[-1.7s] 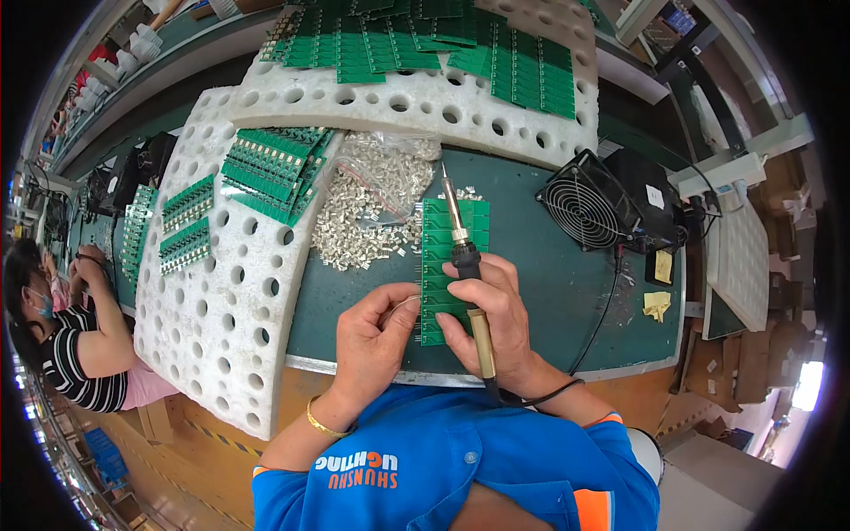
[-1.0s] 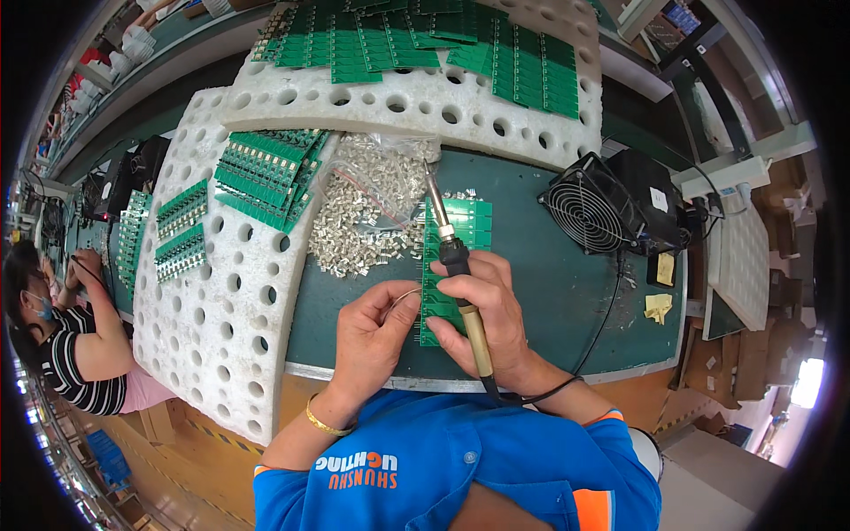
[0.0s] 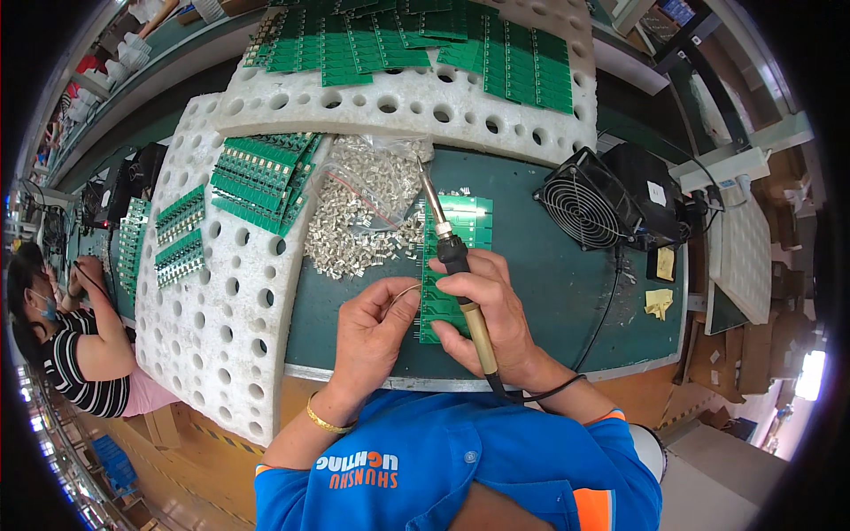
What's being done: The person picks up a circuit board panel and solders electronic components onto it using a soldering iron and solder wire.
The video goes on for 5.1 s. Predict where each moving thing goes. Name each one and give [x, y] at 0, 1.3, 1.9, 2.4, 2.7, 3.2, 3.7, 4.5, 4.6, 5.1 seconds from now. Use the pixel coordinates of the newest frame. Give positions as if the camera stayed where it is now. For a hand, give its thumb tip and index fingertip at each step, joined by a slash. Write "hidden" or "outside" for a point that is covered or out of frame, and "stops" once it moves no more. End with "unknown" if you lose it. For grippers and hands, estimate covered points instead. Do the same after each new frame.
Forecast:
soldering iron: [453, 254] [578, 326] [573, 309] [564, 283] [559, 286] [565, 297] [537, 400] [681, 393] [674, 374] [660, 313]
solder wire: [401, 292] [335, 227] [338, 153] [340, 124] [321, 130] [519, 298] [475, 431] [569, 453] [582, 429] [604, 348]
green circuit board panel: [453, 268] [427, 266] outside outside outside stops
left hand: [415, 293]/[425, 285] [366, 261]/[363, 253] outside outside outside [506, 319]/[510, 302] [456, 435]/[454, 426] [268, 378]/[274, 383] [226, 381]/[234, 387] unknown
right hand: [442, 322]/[438, 281] [539, 362]/[569, 356] [540, 341]/[570, 332] [534, 313]/[560, 298] [530, 318]/[556, 303] [522, 347]/[542, 325] [496, 428]/[520, 439] [639, 410]/[654, 424] [634, 392]/[648, 403] [628, 338]/[641, 337]

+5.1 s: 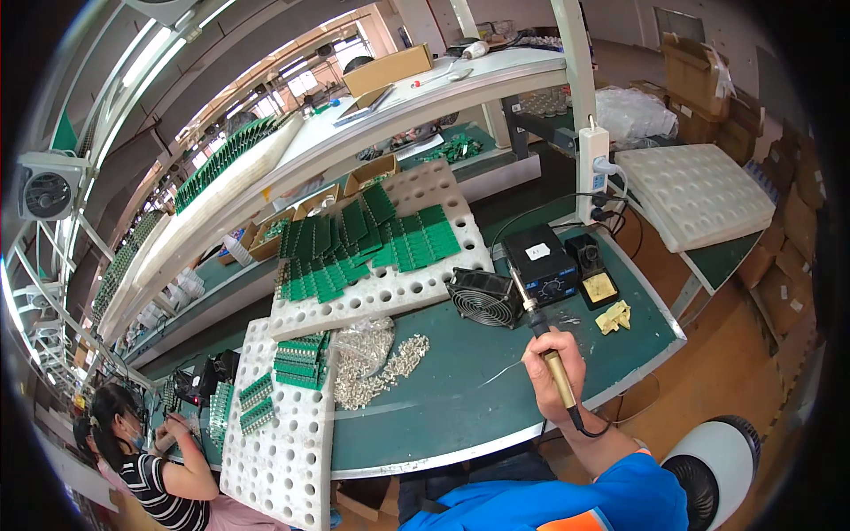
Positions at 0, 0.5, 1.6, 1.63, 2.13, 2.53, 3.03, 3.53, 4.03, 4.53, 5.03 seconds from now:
soldering iron: [538, 323] [538, 308] [401, 440] [401, 434] [385, 402] [386, 391] [412, 375] [426, 372] [419, 375] [424, 377] [435, 382]
solder wire: [502, 372] [505, 359] [399, 476] [388, 473] [271, 493] [277, 495] [268, 498] [265, 499] [264, 497] [252, 488] [245, 471]
right hand: [525, 356]/[533, 348] [528, 349]/[539, 341] [409, 463]/[400, 460] [408, 456]/[401, 453] [389, 431]/[384, 422] [389, 419]/[385, 408] [414, 401]/[411, 392] [430, 397]/[427, 390] [423, 400]/[420, 393] [429, 403]/[425, 395] [439, 408]/[433, 399]

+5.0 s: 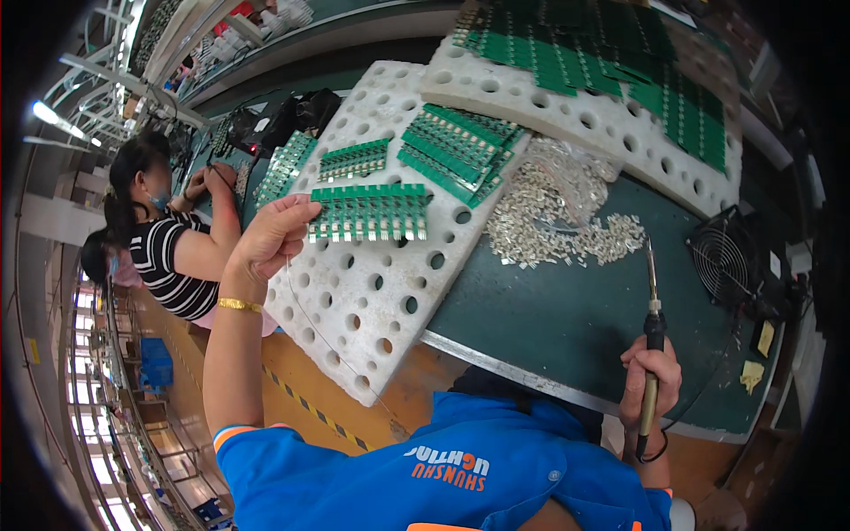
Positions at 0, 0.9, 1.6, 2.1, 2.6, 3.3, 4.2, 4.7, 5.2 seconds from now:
soldering iron: [655, 328] [677, 364] [690, 373] [698, 375] [691, 338] [681, 306] [638, 299] [632, 298] [634, 306]
solder wire: [294, 289] [580, 295] [594, 310] [583, 318] [497, 394] [530, 323] [540, 322] stops
green circuit board panel: [368, 212] [609, 362] [616, 378] [620, 384] [614, 358] [610, 324] [596, 314] stops
left hand: [318, 204]/[309, 205] [577, 313]/[572, 313] [588, 321]/[585, 326] [579, 316]/[576, 335] [546, 365]/[551, 334] [548, 347]/[543, 341] [550, 335]/[544, 334] [559, 336]/[553, 338] [562, 339]/[557, 343]
right hand: [633, 358]/[643, 350] [636, 378]/[657, 382] [657, 384]/[675, 389] [659, 393]/[685, 393] [649, 370]/[681, 357] [644, 332]/[670, 307] [565, 365]/[625, 301] [566, 369]/[620, 301] [574, 367]/[622, 309]

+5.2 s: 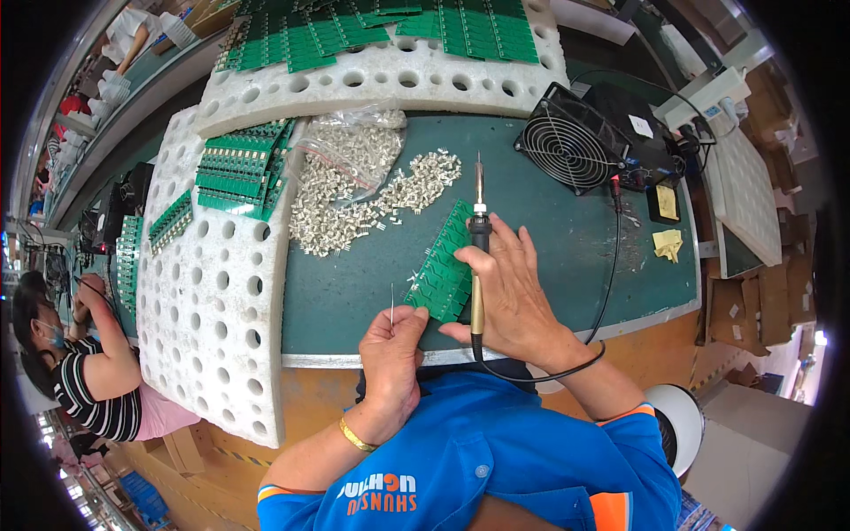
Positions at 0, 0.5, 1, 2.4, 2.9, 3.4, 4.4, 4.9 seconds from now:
soldering iron: [479, 239] [483, 251] [491, 268] [513, 276] [509, 274] [514, 245] [508, 247] [504, 250]
solder wire: [392, 300] [397, 303] [415, 306] [369, 262] [482, 323] [406, 260] [421, 219] [427, 221]
green circuit board panel: [449, 263] [455, 262] [463, 263] [478, 259] stops
left hand: [419, 306]/[416, 312] [425, 310]/[421, 315] [439, 317]/[437, 324] [365, 272]/[385, 282] [472, 332]/[476, 331] [399, 276]/[398, 270] [400, 234]/[402, 218] [406, 238]/[408, 222]
right hand: [449, 327]/[461, 249] [457, 328]/[464, 268] [467, 328]/[474, 286] [496, 324]/[498, 290] [479, 321]/[498, 298] [489, 305]/[504, 275] [501, 252]/[510, 239] [501, 255]/[507, 241]

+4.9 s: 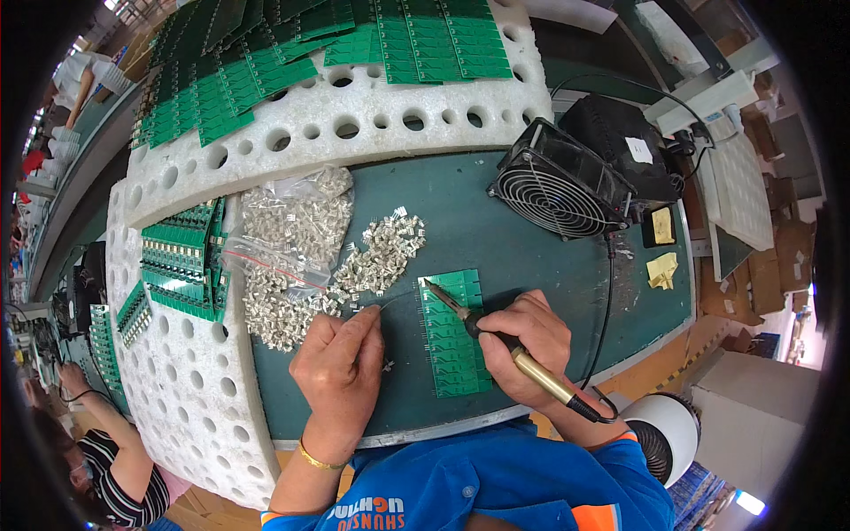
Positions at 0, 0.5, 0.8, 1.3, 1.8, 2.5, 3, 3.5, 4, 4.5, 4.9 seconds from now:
soldering iron: [483, 331] [483, 329] [482, 329] [481, 332] [477, 337] [470, 346] [471, 347] [477, 340] [476, 338] [476, 343] [476, 345]
right hand: [481, 334]/[486, 323] [481, 334]/[486, 322] [481, 334]/[484, 322] [473, 342]/[481, 325] [467, 352]/[477, 332] [456, 372]/[470, 342] [457, 376]/[471, 346] [465, 361]/[479, 335] [466, 354]/[476, 333] [467, 360]/[477, 339] [468, 366]/[478, 343]

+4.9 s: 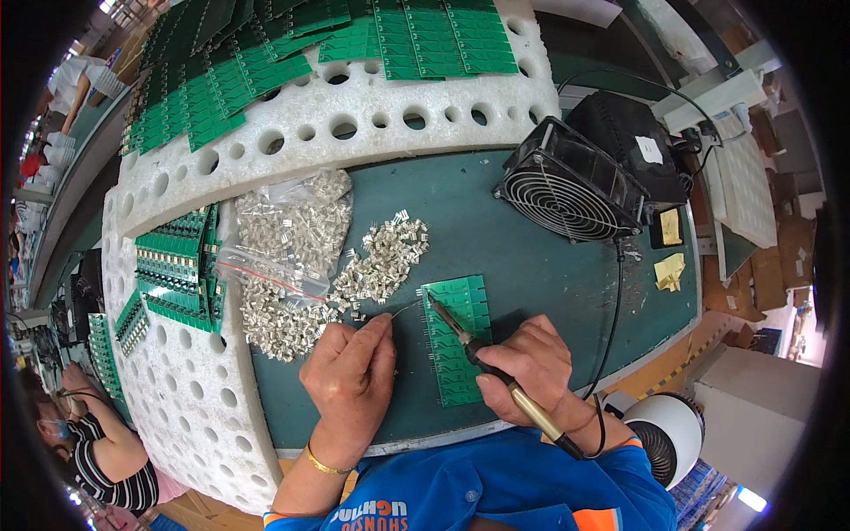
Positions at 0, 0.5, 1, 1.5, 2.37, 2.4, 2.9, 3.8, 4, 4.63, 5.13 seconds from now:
right hand: [474, 376]/[484, 353] [477, 371]/[489, 350] [480, 374]/[489, 355] [479, 371]/[487, 356] [479, 375]/[487, 357] [479, 376]/[487, 358] [466, 395]/[482, 361] [459, 410]/[478, 370] unknown

